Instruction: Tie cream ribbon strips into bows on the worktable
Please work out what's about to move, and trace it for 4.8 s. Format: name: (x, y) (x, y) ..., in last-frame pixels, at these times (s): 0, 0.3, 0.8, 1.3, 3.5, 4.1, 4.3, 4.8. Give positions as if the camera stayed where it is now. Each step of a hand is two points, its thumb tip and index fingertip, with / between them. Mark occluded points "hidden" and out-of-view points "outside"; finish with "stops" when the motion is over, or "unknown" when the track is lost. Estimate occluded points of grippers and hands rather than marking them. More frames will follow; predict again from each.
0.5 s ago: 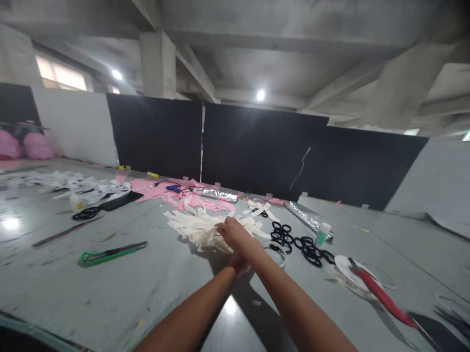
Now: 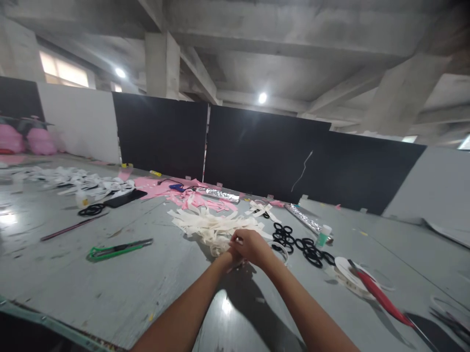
cream ribbon strip: hidden (246, 243) (243, 249) (251, 245) (271, 242) (262, 235) (263, 240) (261, 242)
right hand: (233, 241)/(233, 241) (250, 242)/(250, 244) (250, 245)/(245, 248) (248, 246)/(247, 243) (270, 243)/(267, 244) (284, 240)/(288, 251) (286, 243)/(287, 241) (275, 242)/(279, 249)

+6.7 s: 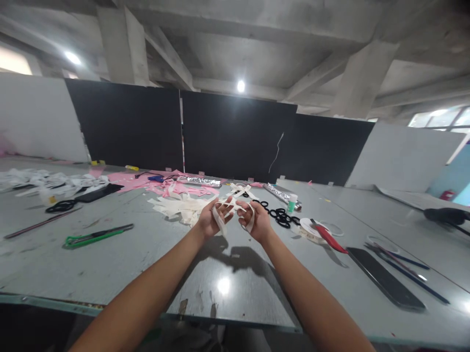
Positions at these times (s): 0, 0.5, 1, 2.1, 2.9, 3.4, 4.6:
left hand: (219, 199)/(220, 204) (220, 199)/(220, 209) (228, 201)/(226, 205) (238, 217)/(235, 207) (232, 212)/(230, 204) (220, 198)/(223, 199) (222, 204)/(230, 211)
right hand: (250, 202)/(244, 206) (245, 201)/(244, 209) (237, 205)/(238, 202) (236, 208)/(237, 213) (244, 202)/(242, 202) (243, 205)/(243, 197) (246, 208)/(249, 214)

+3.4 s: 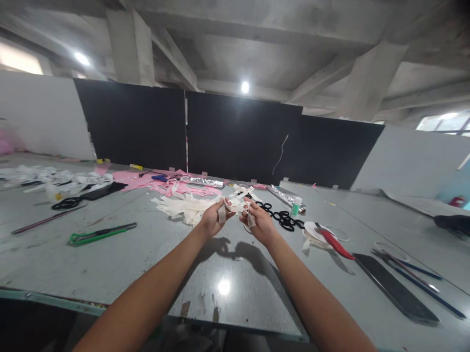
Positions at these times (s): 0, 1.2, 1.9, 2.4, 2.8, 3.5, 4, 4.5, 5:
cream ribbon strip: (236, 206) (238, 210) (238, 207) (235, 210) (236, 210) (234, 210) (236, 209) (240, 219) (238, 217)
left hand: (224, 199)/(227, 200) (226, 206)/(234, 213) (222, 198)/(228, 200) (231, 203)/(232, 209) (233, 205)/(232, 208) (237, 214)/(235, 197) (241, 216)/(235, 199) (241, 218)/(241, 215) (237, 214)/(232, 211)
right hand: (247, 208)/(247, 199) (251, 210)/(254, 217) (252, 202)/(249, 209) (239, 210)/(242, 207) (240, 208)/(237, 210) (238, 211)/(232, 208) (241, 209)/(243, 214) (239, 216)/(241, 218) (238, 218)/(238, 219)

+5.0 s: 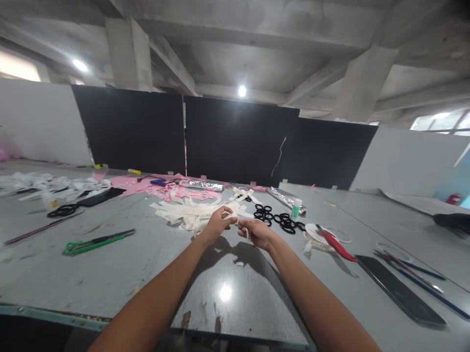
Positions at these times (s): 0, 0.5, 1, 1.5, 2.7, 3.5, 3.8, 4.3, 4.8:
left hand: (237, 218)/(232, 215) (237, 214)/(237, 215) (234, 214)/(234, 213) (235, 215)/(233, 215) (236, 217)/(234, 220) (234, 215)/(232, 218) (227, 209)/(228, 214) (232, 213)/(232, 218) (226, 211)/(226, 216)
right hand: (238, 222)/(238, 223) (240, 216)/(239, 217) (241, 214)/(239, 212) (238, 217)/(235, 214) (241, 216)/(243, 213) (241, 214)/(240, 213) (246, 218)/(247, 211) (240, 216)/(241, 215) (243, 217)/(243, 218)

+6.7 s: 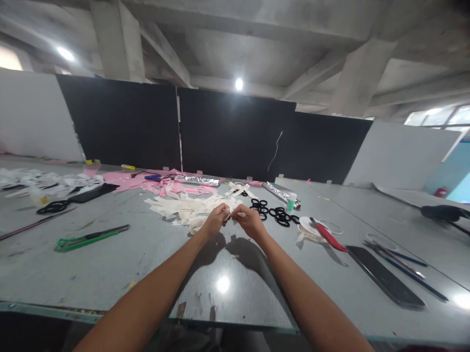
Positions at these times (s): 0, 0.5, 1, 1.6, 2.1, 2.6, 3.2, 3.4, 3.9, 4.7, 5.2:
right hand: (232, 216)/(233, 217) (234, 213)/(235, 214) (236, 210)/(235, 210) (234, 212)/(235, 214) (234, 212)/(234, 211) (235, 213)/(234, 215) (235, 208)/(235, 208) (234, 209)/(234, 210) (233, 210)/(233, 213) (239, 207)/(238, 211) (235, 210)/(236, 215)

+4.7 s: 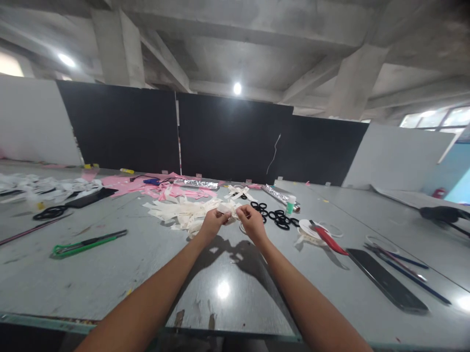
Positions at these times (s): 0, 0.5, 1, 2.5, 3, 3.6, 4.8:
left hand: (232, 214)/(228, 216) (234, 214)/(231, 216) (230, 209)/(232, 212) (235, 219)/(232, 220) (230, 213)/(228, 217) (225, 212)/(226, 211) (233, 222)/(237, 222)
right hand: (238, 210)/(237, 214) (234, 213)/(235, 218) (236, 210)/(237, 216) (239, 209)/(241, 213) (240, 208)/(241, 213) (255, 202)/(254, 208) (254, 202)/(246, 212)

